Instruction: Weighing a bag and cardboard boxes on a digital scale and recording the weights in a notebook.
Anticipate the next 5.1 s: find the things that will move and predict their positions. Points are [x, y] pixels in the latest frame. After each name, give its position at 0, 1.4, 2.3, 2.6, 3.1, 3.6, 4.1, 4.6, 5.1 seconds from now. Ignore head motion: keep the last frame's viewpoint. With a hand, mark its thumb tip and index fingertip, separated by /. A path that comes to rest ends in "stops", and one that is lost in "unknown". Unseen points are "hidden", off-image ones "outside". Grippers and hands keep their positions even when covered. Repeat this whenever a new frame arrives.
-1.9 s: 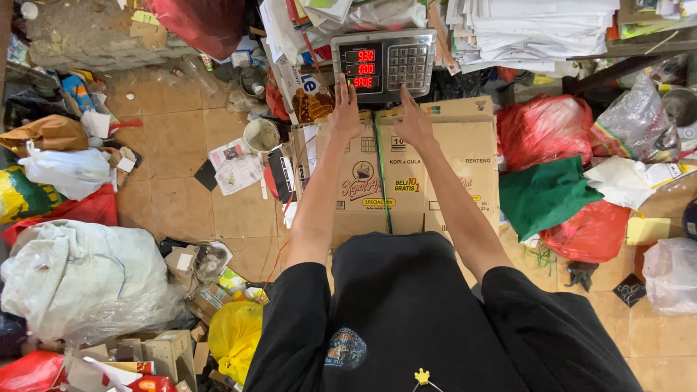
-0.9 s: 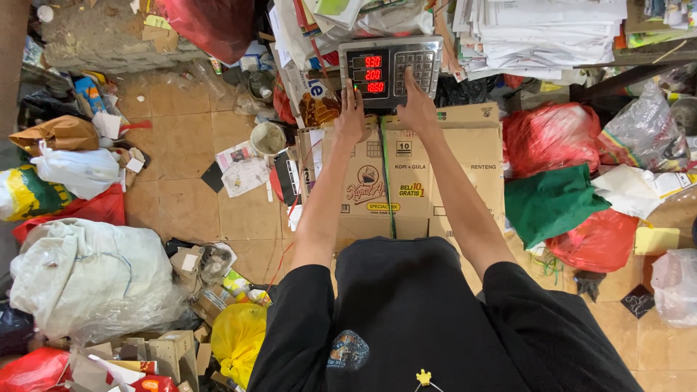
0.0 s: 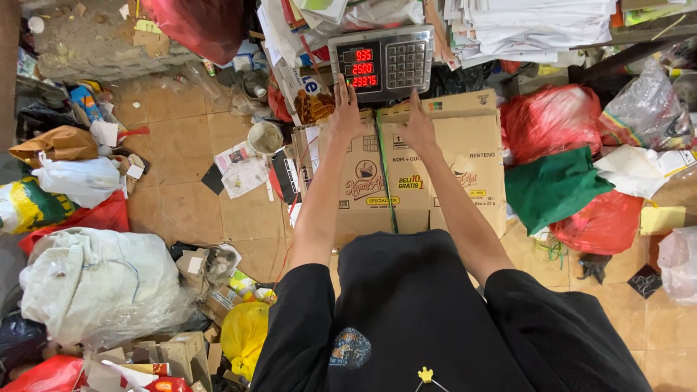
right hand: [403, 124]/[418, 84] [406, 109]/[415, 70] [403, 112]/[413, 70] [400, 123]/[411, 86] [406, 107]/[417, 69] [408, 94]/[419, 55] [399, 106]/[412, 72] [403, 109]/[411, 70] [400, 112]/[407, 76]

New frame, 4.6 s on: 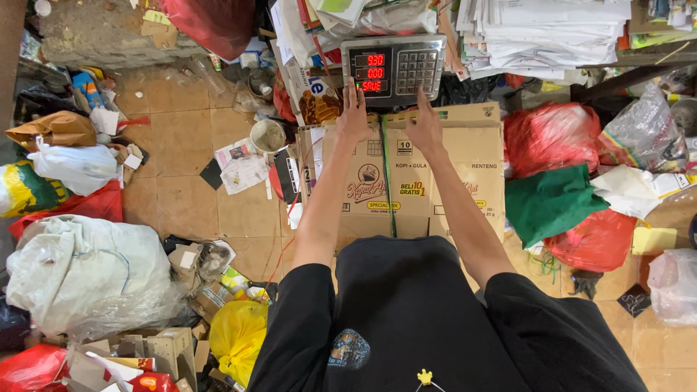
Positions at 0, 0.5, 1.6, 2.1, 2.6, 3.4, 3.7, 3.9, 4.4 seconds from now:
green-covered lined notebook: [340, 7] [340, 7] [340, 7] [340, 7] [340, 7] [340, 7] [340, 7] [340, 7] outside
left hand: [365, 130]/[358, 86] [369, 127]/[360, 84] [370, 128]/[359, 86] [373, 125]/[362, 86] [370, 125]/[362, 84] [367, 125]/[361, 82] [370, 128]/[359, 86] [362, 85]/[352, 70] [365, 14]/outside
right hand: [412, 118]/[422, 80] [409, 122]/[417, 86] [409, 106]/[418, 67] [409, 113]/[418, 75] [408, 118]/[417, 79] [402, 122]/[413, 81] [404, 126]/[418, 89] [410, 113]/[416, 78] [394, 101]/[399, 64]

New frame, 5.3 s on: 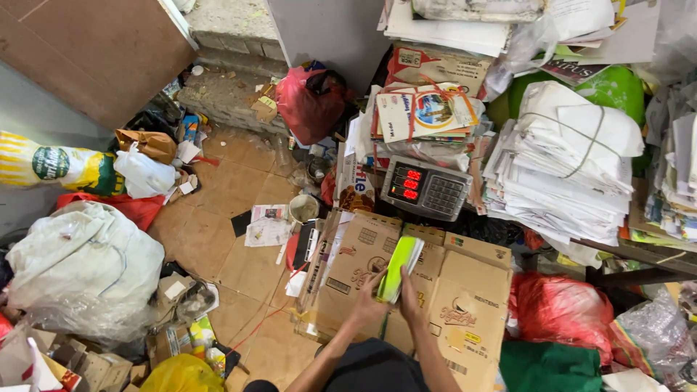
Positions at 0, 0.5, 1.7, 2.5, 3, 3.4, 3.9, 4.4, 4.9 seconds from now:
green-covered lined notebook: [400, 269] [432, 307] [329, 300] [312, 315] [311, 324] [308, 331] [282, 323] [214, 323] [209, 321]
blue pencil: hidden hidden hidden [399, 301] [403, 297] [399, 301] [383, 288] [375, 291] [342, 301]
left hand: [396, 306]/[387, 269] [402, 327]/[396, 299] [346, 305]/[348, 296] [346, 325]/[347, 303] [346, 339]/[354, 323] [336, 322]/[351, 307] [311, 296]/[336, 285] [297, 279]/[337, 266] [273, 278]/[318, 260]
right hand: [402, 266]/[389, 263] [421, 298]/[406, 294] [348, 311]/[351, 301] [369, 297]/[394, 275] [370, 301]/[390, 268] [371, 303]/[388, 273] [365, 294]/[392, 266] [375, 307]/[377, 276] [342, 289]/[339, 257]

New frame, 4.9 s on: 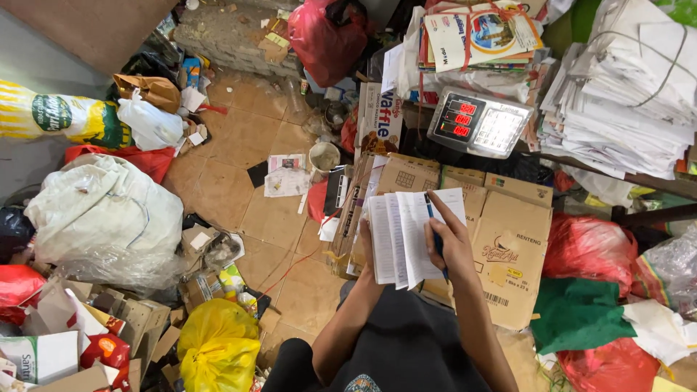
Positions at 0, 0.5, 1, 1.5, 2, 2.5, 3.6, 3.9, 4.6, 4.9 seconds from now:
green-covered lined notebook: [412, 237] [427, 261] [470, 283] [496, 348] [478, 314] [438, 283] [472, 278] [475, 282] stops
blue pencil: [437, 236] [431, 253] [475, 276] [544, 321] [549, 304] [456, 288] [523, 305] [533, 308] [541, 316] [548, 316]
left hand: [355, 218]/[396, 200] [391, 247]/[421, 235] [429, 279]/[461, 266] [455, 340]/[473, 316] [448, 310]/[463, 298] [418, 299]/[428, 274] [450, 277]/[455, 254] [449, 276]/[459, 264] [451, 281]/[461, 272] [455, 284]/[463, 268]
right hand: [437, 224]/[429, 192] [433, 246]/[427, 219] [479, 265]/[479, 246] [555, 302]/[536, 319] [565, 303]/[531, 299] [445, 278]/[449, 275] [466, 259]/[484, 267] [472, 260]/[491, 270] [475, 262]/[497, 275] [479, 263]/[499, 278]

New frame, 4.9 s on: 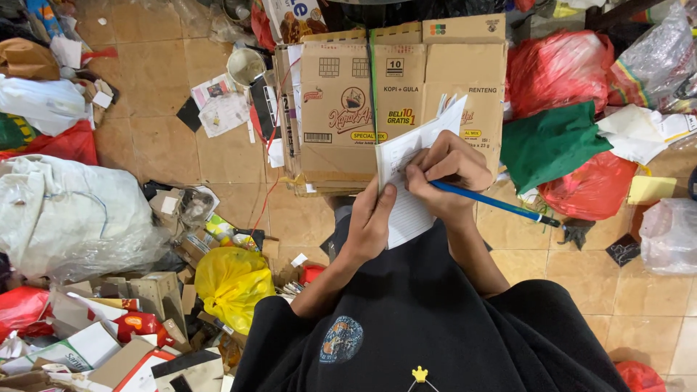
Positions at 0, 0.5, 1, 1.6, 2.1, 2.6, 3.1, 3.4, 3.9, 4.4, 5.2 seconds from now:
blue pencil: [485, 200] [479, 202] [488, 210] [485, 194] [471, 200] [479, 201] [486, 201] [487, 204] [505, 209] [520, 204] [513, 199]
left hand: [392, 188]/[398, 164] [387, 188]/[395, 166] [393, 189]/[400, 167] [401, 186]/[401, 169] [391, 192]/[391, 173] [396, 184]/[397, 163] [404, 183]/[404, 161] [405, 182]/[405, 161] [400, 181]/[403, 162] [398, 185]/[401, 168] [406, 189]/[407, 167]
right hand: [404, 164]/[428, 175] [404, 163]/[429, 176] [413, 164]/[436, 178] [412, 174]/[433, 188] [397, 177]/[417, 184] [404, 177]/[425, 181] [411, 173]/[431, 178] [414, 171]/[434, 178] [430, 161]/[453, 177] [451, 156]/[470, 173] [441, 162]/[461, 176]

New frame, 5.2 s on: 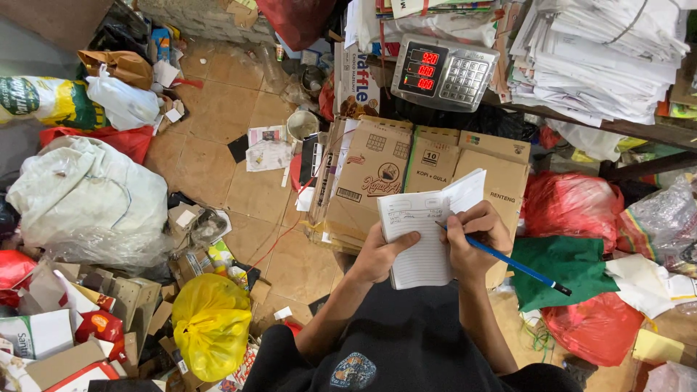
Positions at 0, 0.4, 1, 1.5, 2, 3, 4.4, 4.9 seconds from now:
green-covered lined notebook: [424, 234] [424, 234] [425, 231] [423, 228] [418, 225] [411, 226] stops
blue pencil: [506, 260] [497, 263] [493, 265] [493, 263] [488, 263] [486, 249] [492, 245] [494, 246]

